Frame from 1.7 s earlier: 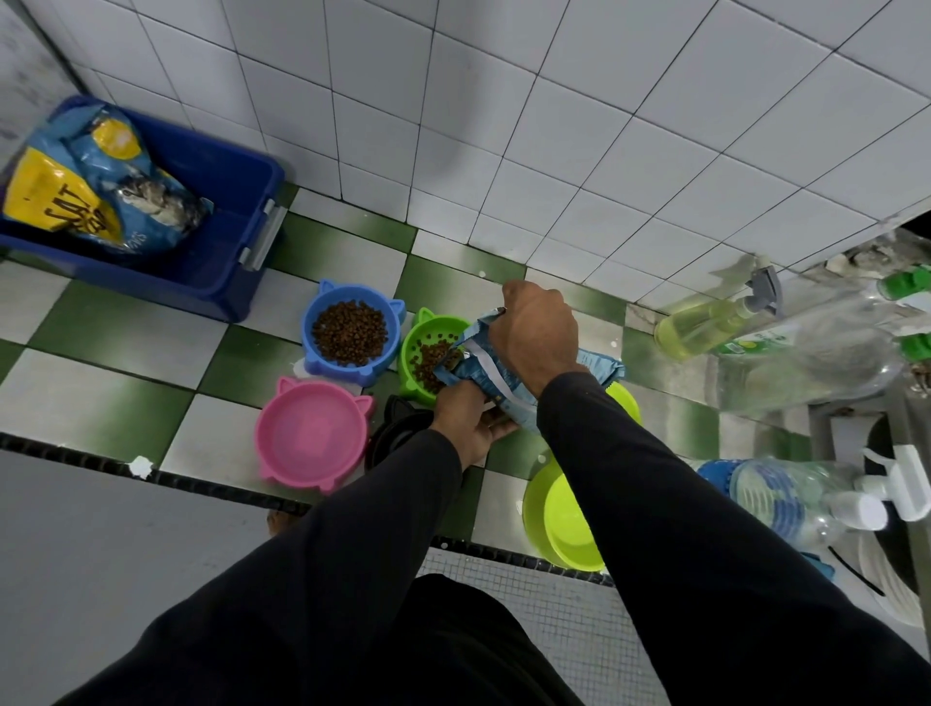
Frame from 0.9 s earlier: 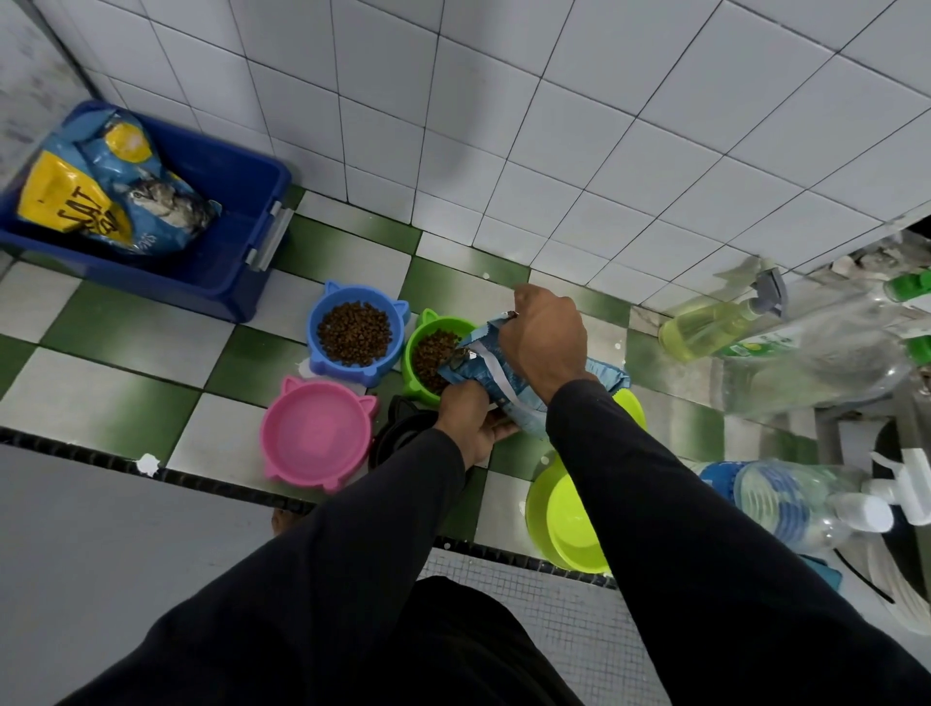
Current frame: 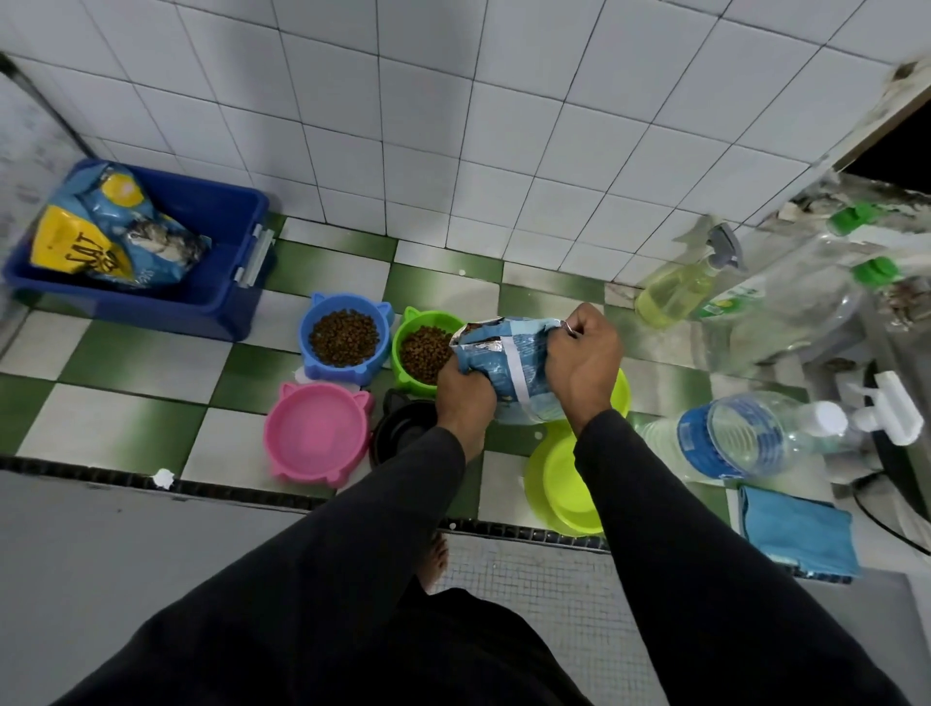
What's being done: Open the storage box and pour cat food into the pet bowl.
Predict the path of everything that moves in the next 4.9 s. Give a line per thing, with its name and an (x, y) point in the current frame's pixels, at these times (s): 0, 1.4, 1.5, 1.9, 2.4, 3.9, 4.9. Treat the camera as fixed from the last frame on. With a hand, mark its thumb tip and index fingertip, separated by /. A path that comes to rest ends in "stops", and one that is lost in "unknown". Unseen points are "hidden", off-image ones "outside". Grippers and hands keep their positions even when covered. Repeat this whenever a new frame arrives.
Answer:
light blue cat food bag: (514, 368) (497, 510) (495, 507) (494, 505) (483, 498) (476, 475) (471, 469)
left hand: (485, 377)/(489, 348) (473, 502)/(466, 461) (469, 499)/(468, 464) (467, 502)/(481, 483) (464, 510)/(479, 484) (464, 499)/(482, 476) (464, 494)/(480, 474)
right hand: (561, 337)/(566, 342) (564, 479)/(569, 497) (559, 483)/(563, 498) (542, 475)/(541, 484) (511, 461)/(511, 460) (461, 426)/(464, 409) (460, 416)/(465, 404)

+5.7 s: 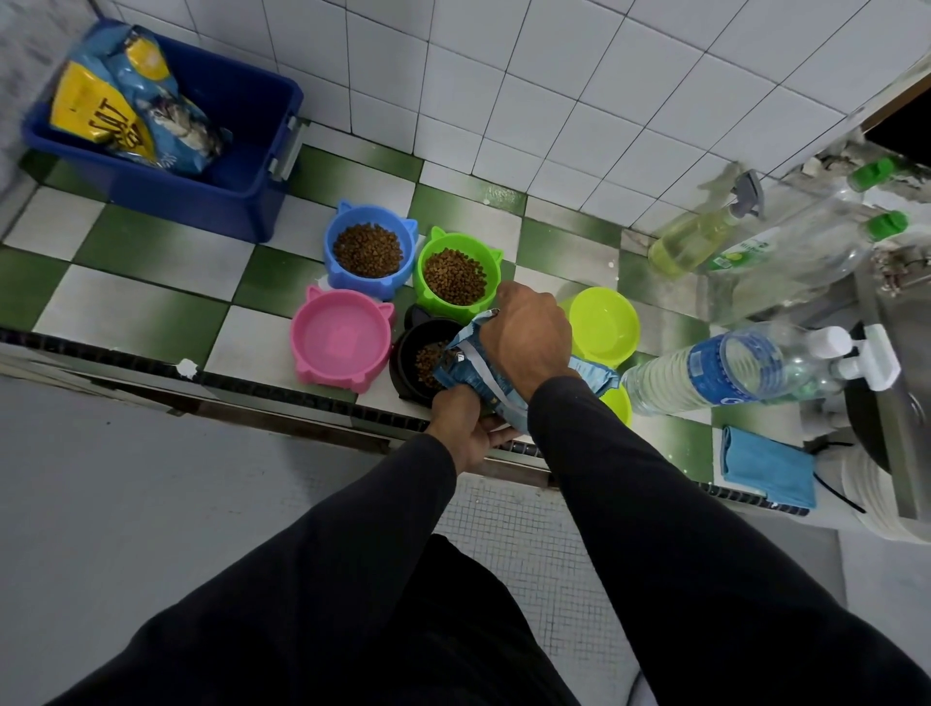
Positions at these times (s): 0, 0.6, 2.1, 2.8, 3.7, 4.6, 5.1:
light blue cat food bag: (495, 376) (492, 373) (508, 391) (500, 389) (403, 347) (388, 339) (388, 338)
left hand: (480, 404)/(495, 386) (480, 401)/(494, 384) (480, 397)/(495, 381) (456, 389)/(472, 357) (385, 356)/(397, 332) (390, 367)/(407, 341) (397, 368)/(407, 340)
right hand: (495, 321)/(497, 313) (492, 318)/(497, 311) (551, 358)/(555, 360) (559, 364)/(569, 375) (439, 296)/(439, 302) (383, 282)/(377, 277) (365, 274)/(369, 260)

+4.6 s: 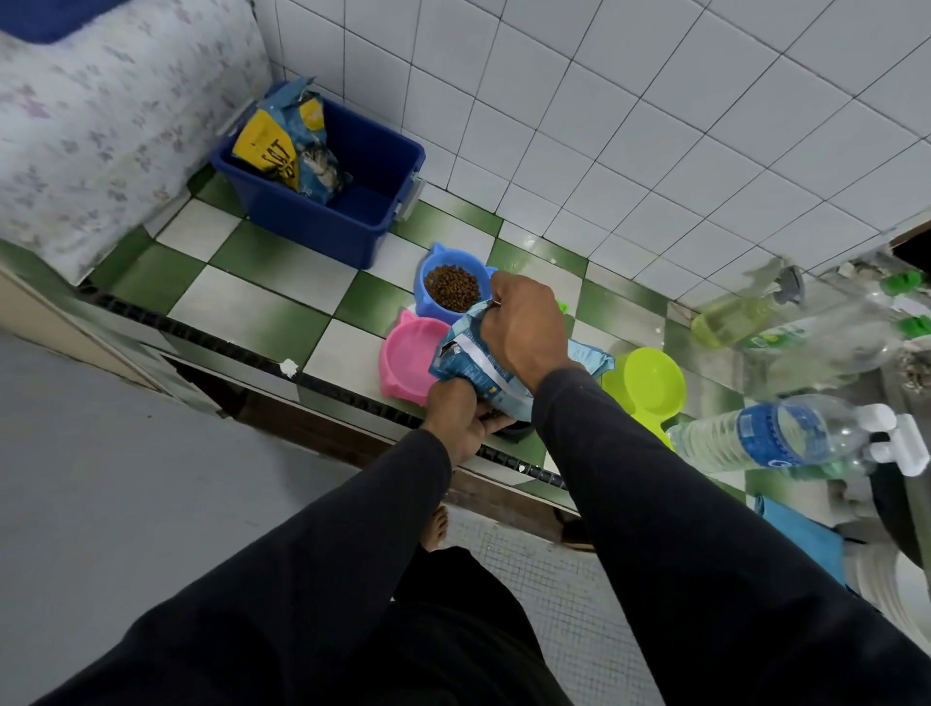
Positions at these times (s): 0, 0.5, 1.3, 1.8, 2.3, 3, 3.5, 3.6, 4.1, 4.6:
light blue cat food bag: (487, 364) (484, 364) (475, 356) (477, 356) (477, 357) (480, 360) (480, 359) (485, 361) (508, 366) (528, 368)
left hand: (478, 390)/(494, 369) (483, 392)/(495, 369) (476, 384)/(488, 364) (477, 383)/(489, 362) (483, 389)/(489, 362) (480, 390)/(494, 368) (482, 383)/(494, 364) (480, 382)/(495, 366) (479, 378)/(490, 356) (486, 371)/(506, 344)
right hand: (500, 314)/(499, 309) (481, 305)/(482, 295) (461, 294)/(467, 281) (468, 296)/(470, 284) (471, 298)/(472, 285) (474, 298)/(477, 286) (477, 299)/(481, 294) (484, 301)/(486, 299) (543, 326)/(547, 323) (563, 350)/(583, 345)

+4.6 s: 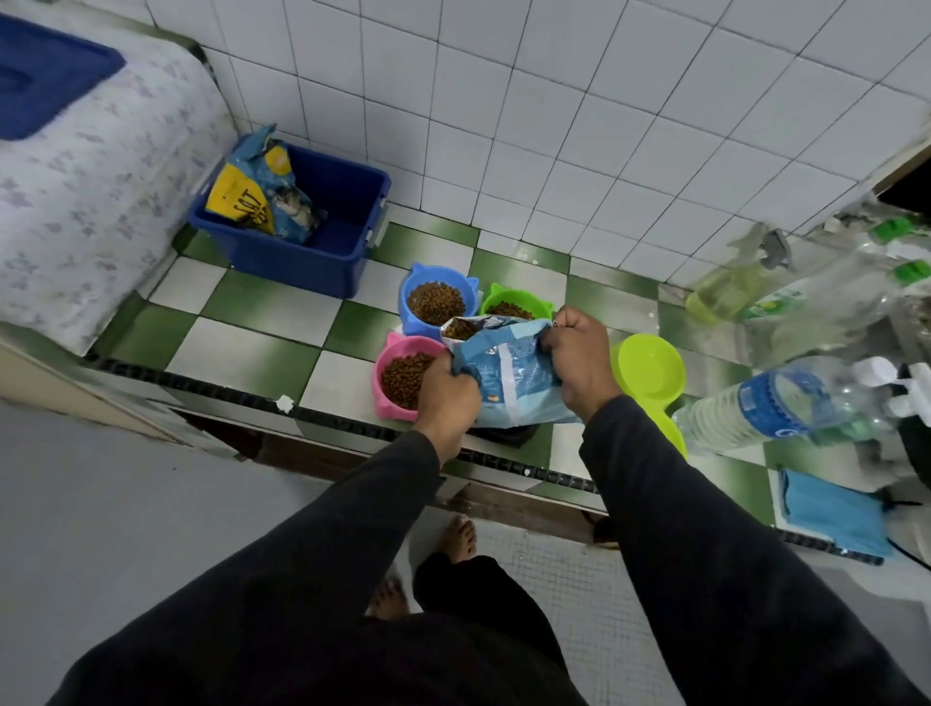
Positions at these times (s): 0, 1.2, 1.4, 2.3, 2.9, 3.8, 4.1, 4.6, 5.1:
light blue cat food bag: (509, 371) (531, 308) (539, 290) (535, 270) (459, 240) (327, 167) (323, 193) (325, 214) (323, 207)
left hand: (468, 381)/(484, 351) (508, 283)/(510, 267) (514, 258)/(518, 246) (503, 211)/(498, 223) (416, 185)/(412, 180) (330, 109)/(325, 99) (332, 139)/(332, 137) (312, 176)/(328, 169) (293, 181)/(309, 177)
right hand: (542, 349)/(558, 340) (585, 309)/(614, 300) (591, 275)/(611, 271) (587, 256)/(584, 254) (503, 241)/(488, 226) (334, 154)/(343, 166) (317, 209)/(326, 214) (329, 230)/(336, 222) (338, 233)/(373, 182)

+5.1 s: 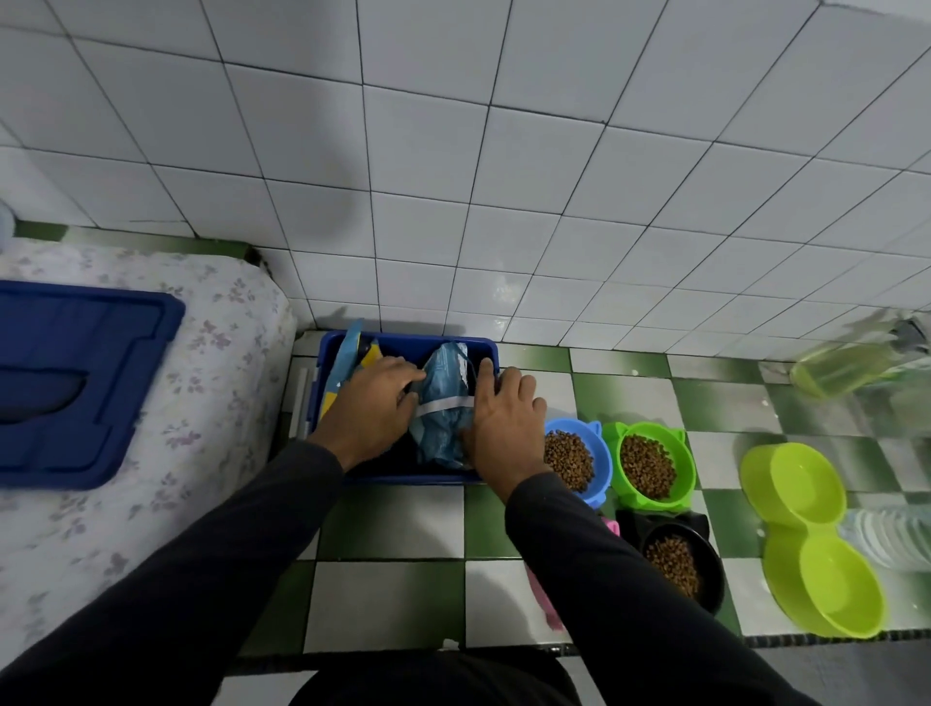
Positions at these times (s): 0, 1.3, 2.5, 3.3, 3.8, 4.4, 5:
light blue cat food bag: (442, 406) (461, 403) (461, 403) hidden hidden hidden hidden
blue box lid with black handle: (51, 383) (51, 383) (97, 375) (343, 370) (427, 394) (410, 406) (410, 405)
left hand: (409, 393)/(420, 377) (86, 482)/(34, 430) outside (209, 335)/(213, 302) (332, 380)/(335, 332) (317, 401)/(316, 359) (317, 396)/(312, 355)
right hand: (467, 435)/(494, 366) (210, 458)/(224, 392) (45, 384)/(116, 320) (379, 357)/(404, 321) (496, 387)/(500, 356) (490, 418)/(488, 371) (493, 416)/(488, 372)

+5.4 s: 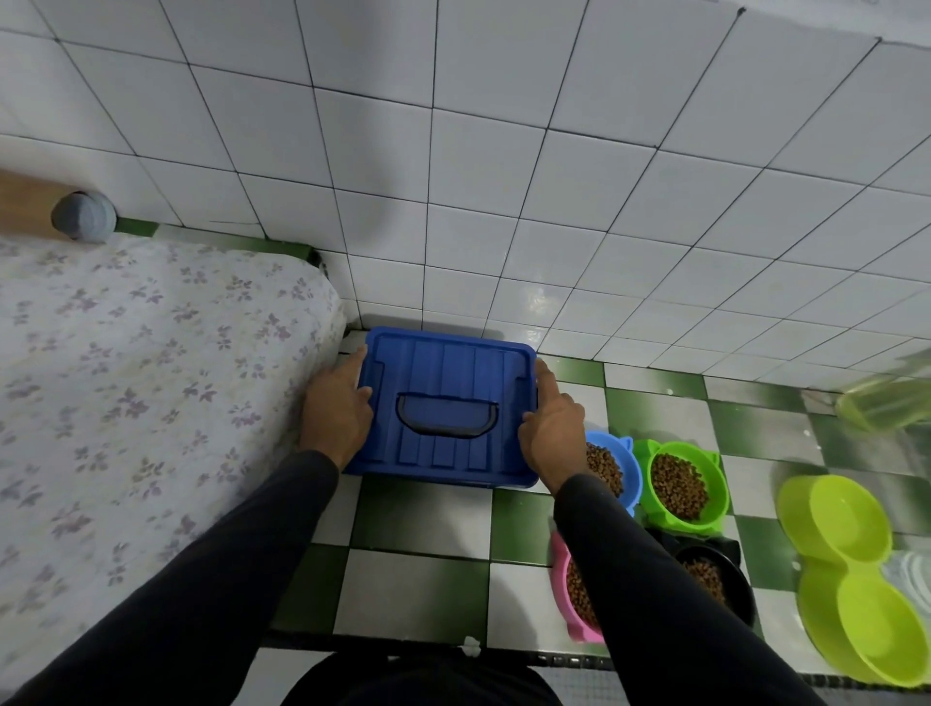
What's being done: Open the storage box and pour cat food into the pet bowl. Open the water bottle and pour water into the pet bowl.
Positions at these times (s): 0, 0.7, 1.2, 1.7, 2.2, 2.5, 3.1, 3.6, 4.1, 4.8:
blue box lid with black handle: (447, 406) (448, 407) (448, 405) (449, 403) (430, 391) (430, 391) (430, 391) hidden hidden hidden
clear water bottle with blue label: (912, 574) (912, 574) (912, 574) (912, 574) (912, 574) (912, 574) (912, 574) (912, 574) (912, 574) outside
left hand: (363, 389)/(356, 347) (363, 396)/(364, 375) (403, 400)/(373, 370) (420, 431)/(406, 397) (513, 462)/(509, 418) (574, 493)/(576, 452) (815, 620)/(822, 577) outside outside outside
right hand: (527, 416)/(544, 361) (522, 415)/(528, 388) (509, 420)/(518, 407) (520, 431)/(535, 405) (634, 500)/(646, 490) (708, 564)/(728, 547) outside outside outside outside

